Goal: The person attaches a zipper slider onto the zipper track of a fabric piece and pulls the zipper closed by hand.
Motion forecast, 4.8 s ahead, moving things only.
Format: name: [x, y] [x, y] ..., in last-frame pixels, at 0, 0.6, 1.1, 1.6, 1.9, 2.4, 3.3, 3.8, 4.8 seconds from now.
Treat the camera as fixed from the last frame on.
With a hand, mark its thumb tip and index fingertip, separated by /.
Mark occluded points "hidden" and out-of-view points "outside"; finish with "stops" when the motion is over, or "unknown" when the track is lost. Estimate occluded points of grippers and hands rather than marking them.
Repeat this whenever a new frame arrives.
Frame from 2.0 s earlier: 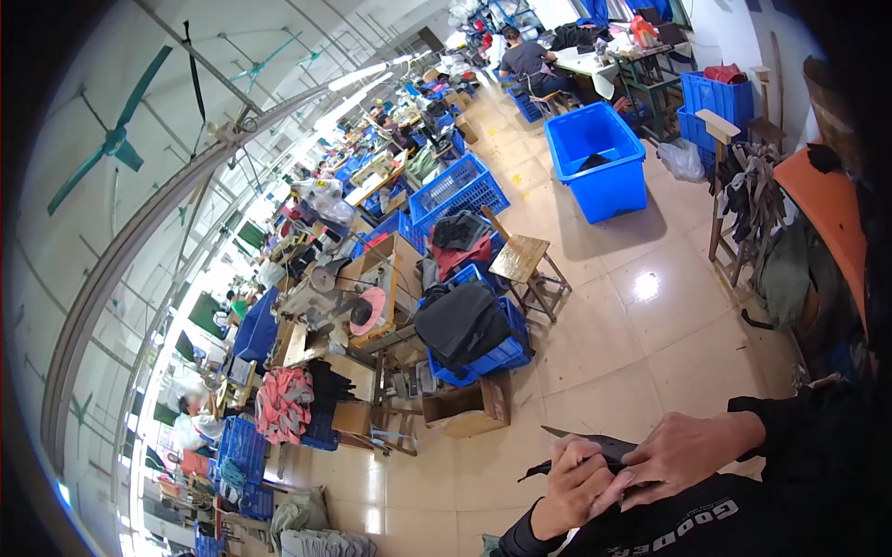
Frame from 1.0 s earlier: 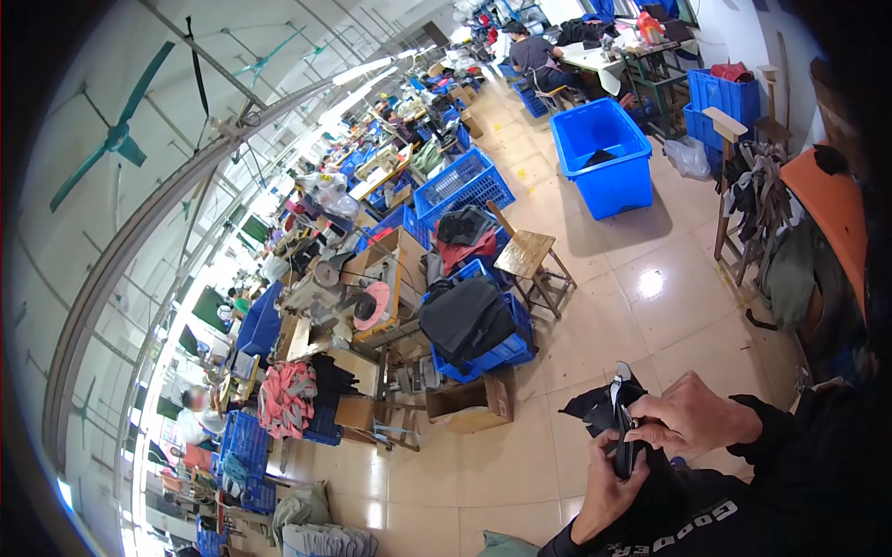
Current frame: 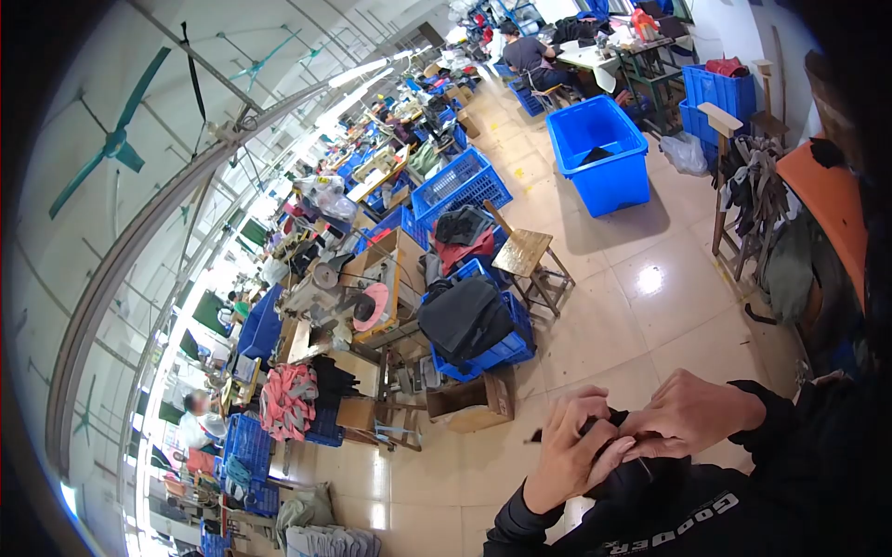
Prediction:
black fabric piece with zipper: [613, 448] [616, 447] [612, 444] [619, 445] [621, 439] [625, 442] [632, 441] [618, 443] [595, 423]
left hand: [626, 436]/[613, 427] [636, 470]/[620, 454] [622, 476]/[604, 462] [625, 466]/[610, 463] [630, 457]/[621, 452] [640, 458]/[617, 468] [652, 471]/[631, 481] [625, 467]/[611, 469] [622, 463]/[593, 456]
right hand: [635, 455]/[633, 435] [643, 466]/[636, 445] [631, 464]/[622, 450] [643, 475]/[637, 458] [642, 470]/[639, 453] [649, 481]/[638, 467] [654, 502]/[645, 488] [636, 492]/[630, 473] [622, 465]/[627, 442]

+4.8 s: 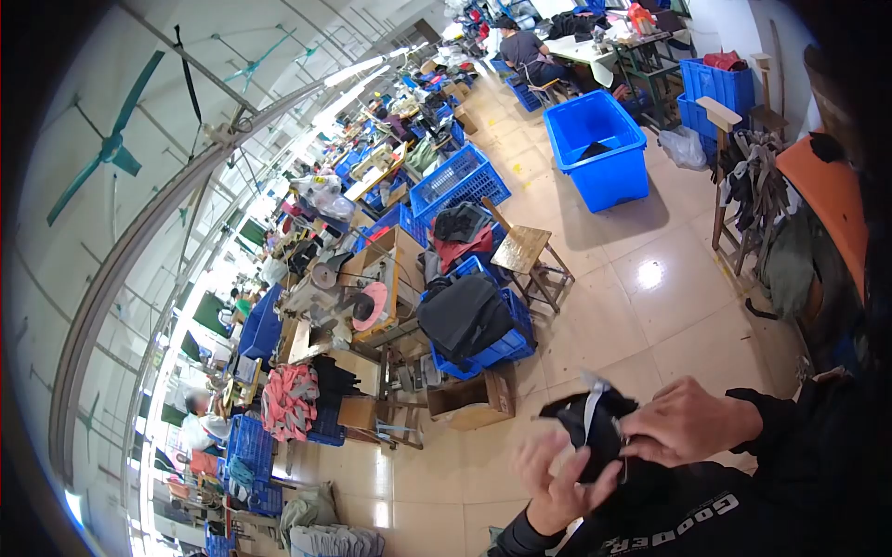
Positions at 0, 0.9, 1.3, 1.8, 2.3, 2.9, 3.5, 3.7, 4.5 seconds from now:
black fabric piece with zipper: [592, 427] [611, 410] [615, 420] [615, 462] [613, 438] [592, 433] [574, 440] [572, 437] [581, 444]
left hand: [619, 467]/[590, 461] [639, 447]/[609, 433] [633, 449]/[598, 422] [638, 446]/[615, 439] [626, 426]/[606, 439] [618, 462]/[590, 457] [595, 477]/[594, 479] [577, 475]/[581, 467] [597, 456]/[587, 442]
right hand: [619, 469]/[624, 447] [620, 476]/[623, 458] [622, 474]/[625, 456] [629, 475]/[632, 457] [625, 467]/[632, 450] [617, 468]/[613, 458] [617, 471]/[615, 462] [614, 471]/[611, 462] [595, 454]/[592, 445]

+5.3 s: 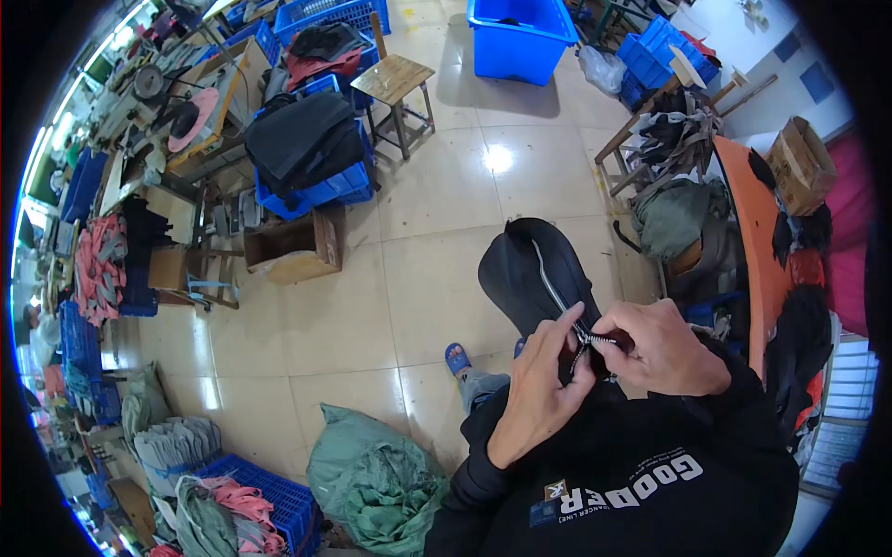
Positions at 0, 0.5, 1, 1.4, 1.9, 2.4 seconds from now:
black fabric piece with zipper: [546, 295] [556, 341] [552, 318] [569, 324] [542, 323] [497, 321]
left hand: [592, 358]/[574, 312] [580, 364]/[589, 339] [570, 349]/[578, 316] [584, 367]/[580, 350] [575, 351]/[565, 358] [535, 326]/[522, 329]

